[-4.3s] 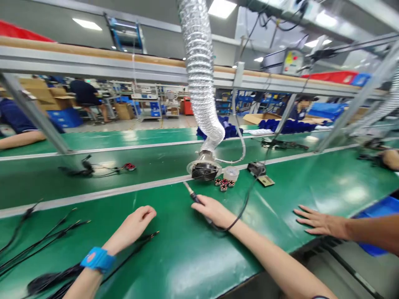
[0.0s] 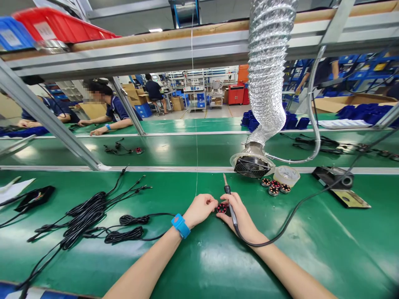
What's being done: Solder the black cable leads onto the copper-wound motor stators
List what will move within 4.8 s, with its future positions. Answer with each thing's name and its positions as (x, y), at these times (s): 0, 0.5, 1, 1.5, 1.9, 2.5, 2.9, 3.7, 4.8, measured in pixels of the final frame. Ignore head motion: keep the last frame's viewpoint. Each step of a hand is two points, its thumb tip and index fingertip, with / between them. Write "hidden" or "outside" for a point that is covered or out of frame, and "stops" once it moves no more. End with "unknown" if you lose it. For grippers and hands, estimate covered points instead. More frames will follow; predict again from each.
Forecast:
grey soldering iron: (231, 208) (234, 209) (236, 209) (236, 209) (226, 201) (229, 200) (228, 199) (229, 201) (223, 207)
bundled black cable: (134, 220) (134, 220) (134, 220) (128, 230) (133, 224) hidden hidden (154, 220) (151, 219)
bundled black cable: (125, 236) (115, 238) (135, 240) (140, 234) stops
thin silver solder wire: (197, 158) (194, 155) (196, 136) (191, 159) (196, 156) (212, 154) (206, 153) (198, 159) (197, 158)
left hand: (218, 200)/(215, 209) (190, 222)/(188, 211) (204, 244)/(199, 233) (205, 196)/(207, 195) (206, 197)/(207, 202) (211, 200)/(212, 201) (214, 200)/(210, 209) (216, 200)/(211, 205) (215, 203)/(208, 209)
right hand: (220, 213)/(220, 200) (222, 210)/(223, 199) (221, 210)/(226, 196) (221, 211)/(227, 199) (214, 208)/(216, 193) (213, 197)/(218, 189) (213, 198)/(218, 191) (214, 200)/(220, 194) (217, 203)/(213, 197)

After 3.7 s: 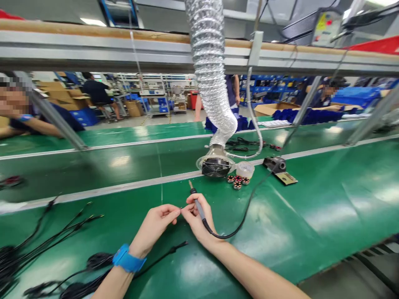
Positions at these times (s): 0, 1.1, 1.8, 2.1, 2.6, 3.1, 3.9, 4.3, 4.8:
grey soldering iron: (199, 207) (194, 215) (213, 203) (210, 208) (210, 206) (210, 204) (191, 214) (191, 216) (213, 203)
bundled black cable: (101, 261) (95, 262) (96, 259) stops
right hand: (183, 210)/(189, 202) (187, 213)/(182, 208) (203, 198)/(197, 203) (199, 203)/(193, 210) (199, 202)/(194, 208) (200, 199)/(195, 206) (186, 213)/(177, 205) (186, 216)/(177, 206) (203, 195)/(199, 204)

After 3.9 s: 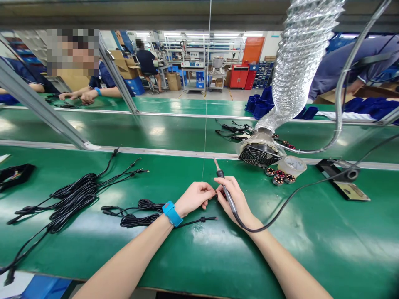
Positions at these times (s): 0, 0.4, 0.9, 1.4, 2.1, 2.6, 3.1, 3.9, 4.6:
grey soldering iron: (227, 194) (226, 195) (255, 191) (251, 194) (254, 193) (249, 192) (223, 197) (224, 200) (227, 198)
right hand: (220, 191)/(214, 181) (220, 194)/(214, 182) (246, 180)/(237, 187) (240, 186)/(231, 194) (244, 184)/(234, 192) (237, 183)/(231, 186) (220, 193)/(215, 179) (221, 197)/(212, 185) (223, 199)/(217, 184)

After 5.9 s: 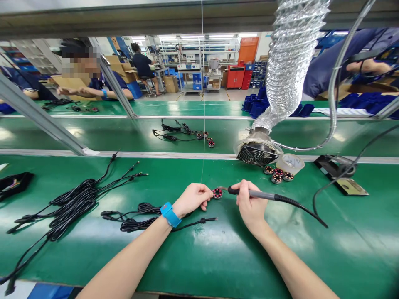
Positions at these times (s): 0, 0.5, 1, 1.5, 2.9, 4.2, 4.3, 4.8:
grey soldering iron: (252, 194) (248, 196) (251, 195) (249, 195) (239, 195) (228, 191) stops
right hand: (242, 181)/(232, 190) (237, 187)/(228, 196) (241, 184)/(230, 193) (238, 184)/(229, 195) (230, 184)/(225, 183) (216, 195)/(218, 179) (216, 195)/(218, 180) (219, 193)/(217, 180)

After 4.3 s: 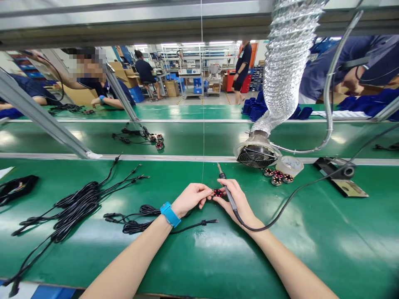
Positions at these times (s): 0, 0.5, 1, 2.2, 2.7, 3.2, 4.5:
grey soldering iron: (229, 194) (228, 195) (229, 194) (220, 193) (222, 192) (224, 191) (249, 204)
copper-wound motor stator: (217, 194) (220, 191) (220, 190) hidden hidden (209, 177) (198, 163)
bundled black cable: (150, 211) (149, 211) (149, 210) hidden hidden (194, 182) (153, 185)
thin silver solder wire: (204, 147) (202, 147) (198, 146) (196, 126) hidden hidden (142, 164)
right hand: (216, 197)/(218, 182) (219, 195)/(217, 182) (220, 194)/(219, 180) (214, 197)/(210, 183) unknown

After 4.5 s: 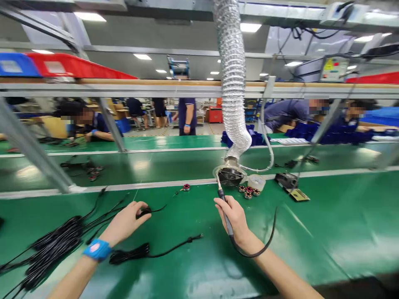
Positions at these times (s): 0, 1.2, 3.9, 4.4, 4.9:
grey soldering iron: (225, 214) (234, 216) hidden hidden (212, 214)
copper-wound motor stator: hidden (227, 217) (203, 215) stops
left hand: (151, 215)/(149, 212) (195, 208)/(198, 210) (200, 211)/(199, 215) (200, 213)/(200, 213) (198, 206)/(196, 211)
right hand: (222, 206)/(216, 201) (228, 220)/(229, 208) unknown

